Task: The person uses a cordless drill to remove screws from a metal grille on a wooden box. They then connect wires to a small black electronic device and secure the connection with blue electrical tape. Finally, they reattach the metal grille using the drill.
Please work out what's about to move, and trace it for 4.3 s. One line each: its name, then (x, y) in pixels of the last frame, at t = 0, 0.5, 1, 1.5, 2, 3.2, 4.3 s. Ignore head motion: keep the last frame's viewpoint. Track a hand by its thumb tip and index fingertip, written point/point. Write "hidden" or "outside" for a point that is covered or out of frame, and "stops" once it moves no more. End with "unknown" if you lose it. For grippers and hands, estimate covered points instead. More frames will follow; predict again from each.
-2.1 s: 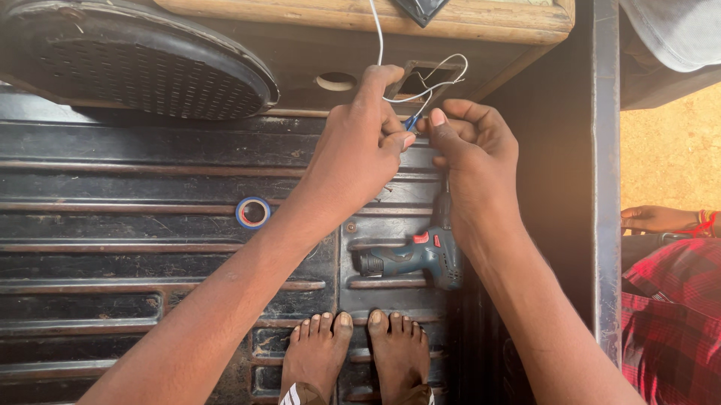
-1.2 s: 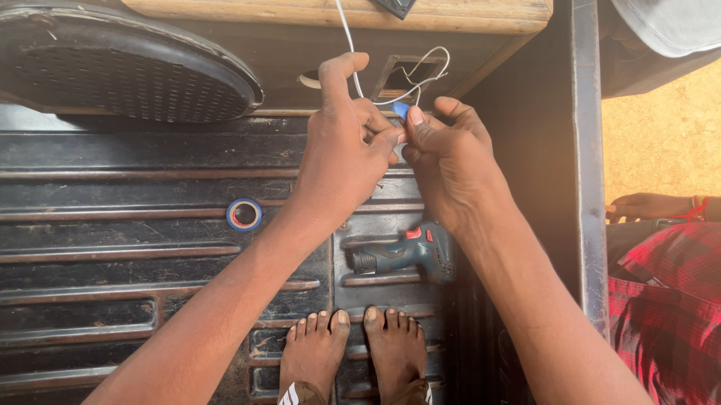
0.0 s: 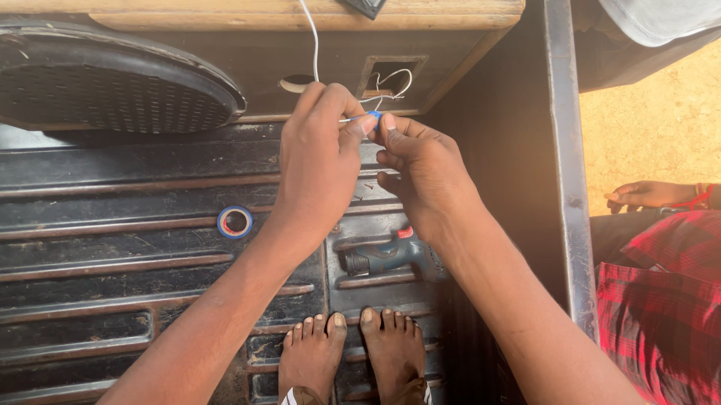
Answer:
white speaker wire: (358, 113) (335, 109) (333, 112) (345, 113) (334, 109) (348, 105) (337, 91)
left hand: (369, 118)/(357, 121) (350, 147)/(360, 140) (357, 164)/(363, 151) (370, 152)/(372, 151) (366, 134)/(363, 129) (358, 138)/(361, 137) (354, 132)/(349, 135)
right hand: (384, 120)/(373, 130) (378, 136)/(370, 136) (384, 140)/(408, 121) (380, 119)/(393, 128) (387, 144)/(404, 122) (380, 139)/(394, 118) (392, 109)/(402, 105)

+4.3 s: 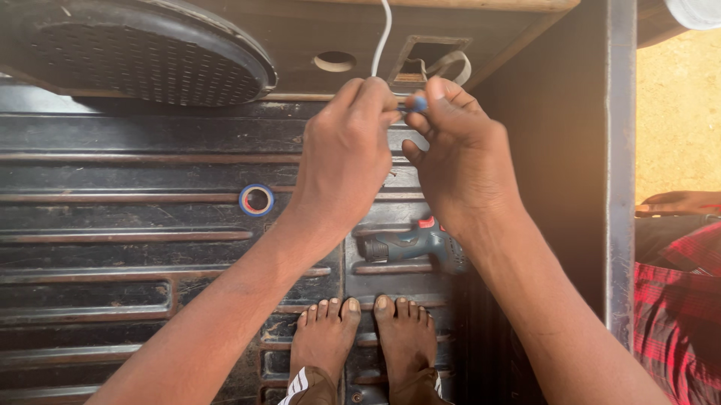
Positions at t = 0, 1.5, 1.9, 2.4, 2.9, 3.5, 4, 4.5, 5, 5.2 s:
white speaker wire: (376, 70) (377, 104) (385, 113) (369, 110) (366, 96) (372, 97) (385, 110) (373, 108) (371, 97) (376, 99)
left hand: (390, 114)/(386, 117) (383, 137)/(394, 128) (396, 155)/(397, 154) (382, 152)/(385, 149) (391, 132)/(388, 135) (383, 138)/(389, 141) (397, 152)/(405, 156) (377, 162)/(386, 155) (372, 146)/(387, 133) (384, 152)/(388, 149)
right hand: (433, 92)/(441, 89) (414, 137)/(439, 122) (412, 140)/(421, 133) (411, 134)/(434, 112) (417, 119)/(438, 99) (411, 126)/(440, 124) (425, 127)/(432, 118) (405, 126)/(406, 129) (416, 115)/(400, 124) (426, 120)/(415, 129)

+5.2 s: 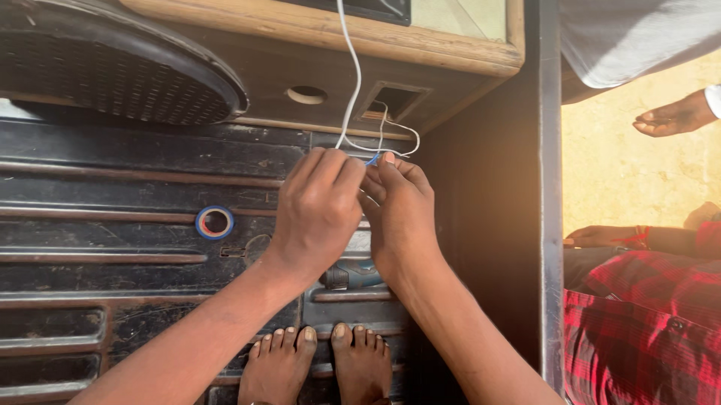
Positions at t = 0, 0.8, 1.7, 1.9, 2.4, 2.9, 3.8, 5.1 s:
blue electrical tape roll: (214, 223) (214, 223) (216, 225) (255, 211) (294, 187) (314, 173) (407, 146) (473, 129)
white speaker wire: (345, 137) (350, 140) (355, 141) (344, 140) (356, 107) (356, 107) (342, 147) (351, 142)
left hand: (349, 185)/(354, 183) (339, 164)/(340, 158) (210, 223)/(197, 216) (235, 218)/(246, 212) (271, 173)/(272, 173) (295, 169)/(305, 151) (342, 155)/(325, 151) (336, 135)/(344, 135)
right hand: (389, 158)/(378, 165) (376, 147)/(365, 164) (384, 142)/(378, 159) (382, 144)/(366, 158) (291, 209)/(299, 204) (307, 190)/(330, 198) (394, 142)/(374, 146) (412, 148)/(450, 131)

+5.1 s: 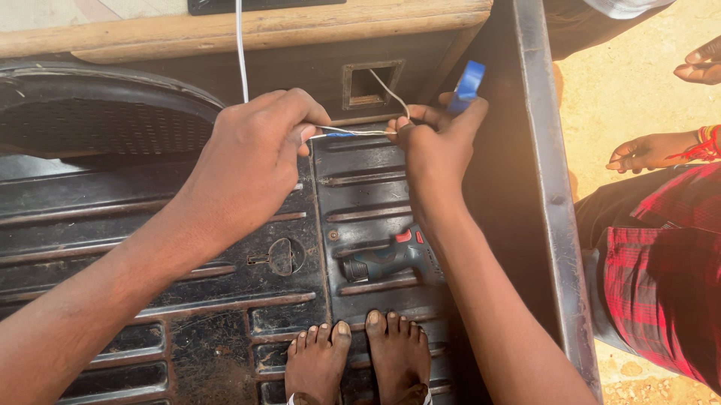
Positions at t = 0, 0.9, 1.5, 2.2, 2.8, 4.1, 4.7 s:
blue electrical tape roll: (466, 87) (406, 85) (401, 97) (392, 118) (429, 97) (452, 79) (444, 69)
white speaker wire: (332, 132) (327, 140) (314, 154) (328, 129) (365, 120) (370, 117) (357, 126)
left hand: (307, 128)/(317, 126) (337, 105)/(328, 104) (351, 115)/(353, 97) (361, 101)/(374, 82) (360, 128)/(372, 115) (319, 151)/(360, 97) (321, 170)/(348, 145)
right hand: (405, 123)/(446, 95) (350, 133)/(383, 102) (339, 156)/(374, 109) (348, 144)/(385, 119) (378, 132)/(407, 101) (393, 113)/(430, 85) (379, 115)/(421, 82)

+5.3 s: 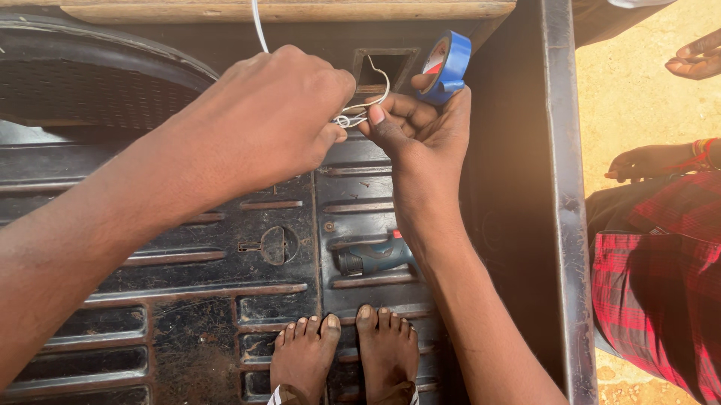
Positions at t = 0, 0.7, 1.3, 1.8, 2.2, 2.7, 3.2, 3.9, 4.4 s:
blue electrical tape roll: (445, 68) (439, 78) (414, 100) (424, 86) (430, 105) (406, 128) (370, 89) (355, 105) (353, 96)
white speaker wire: (349, 118) (350, 119) (355, 114) (365, 122) (381, 114) (349, 126) (357, 72) (261, 14) (257, 8)
left hand: (338, 129)/(319, 113) (337, 134)/(316, 119) (330, 120)/(339, 117) (347, 129)/(334, 131) (341, 151)/(347, 135) (327, 134)/(328, 132) (352, 83)/(351, 84) (340, 96)/(355, 87) (341, 81)/(335, 80)
right hand: (374, 112)/(415, 81) (370, 115)/(412, 89) (375, 119)/(402, 97) (375, 117)/(402, 90) (378, 129)/(409, 105) (401, 144)/(390, 138) (377, 106)/(362, 118) (339, 117)/(356, 131) (347, 115)/(362, 105)

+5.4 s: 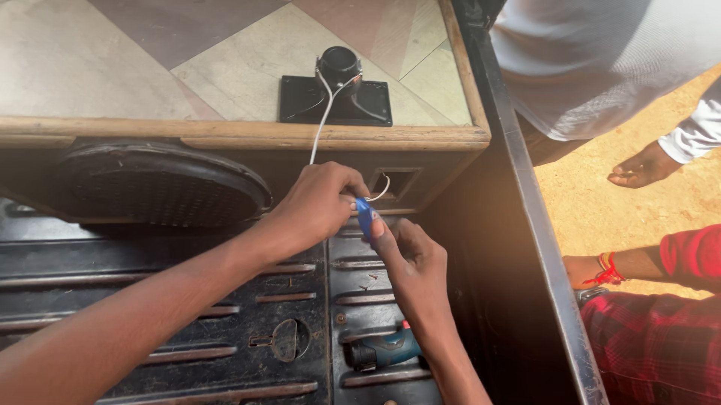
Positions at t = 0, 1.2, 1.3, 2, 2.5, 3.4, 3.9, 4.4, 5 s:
blue electrical tape roll: (365, 219) (371, 221) (372, 213) (368, 175) (375, 201) (378, 179) (373, 178) (365, 196) (377, 176)
white speaker wire: (314, 152) (321, 168) (313, 167) (304, 167) (310, 143) (300, 170) (309, 154) (307, 154) (302, 176)
left hand: (348, 201)/(361, 193) (367, 218)/(365, 204) (369, 215)/(363, 200) (371, 205)/(352, 156) (355, 188)/(363, 189) (368, 201)/(352, 165) (353, 188)/(357, 171) (359, 193)/(355, 192) (359, 197)/(366, 145)
right hand: (377, 221)/(373, 232) (364, 230)/(378, 234) (367, 222)/(377, 224) (370, 208)/(384, 186) (387, 223)/(381, 211) (366, 203)/(376, 184) (372, 223)/(368, 198) (372, 213)/(372, 204) (404, 195)/(404, 174)

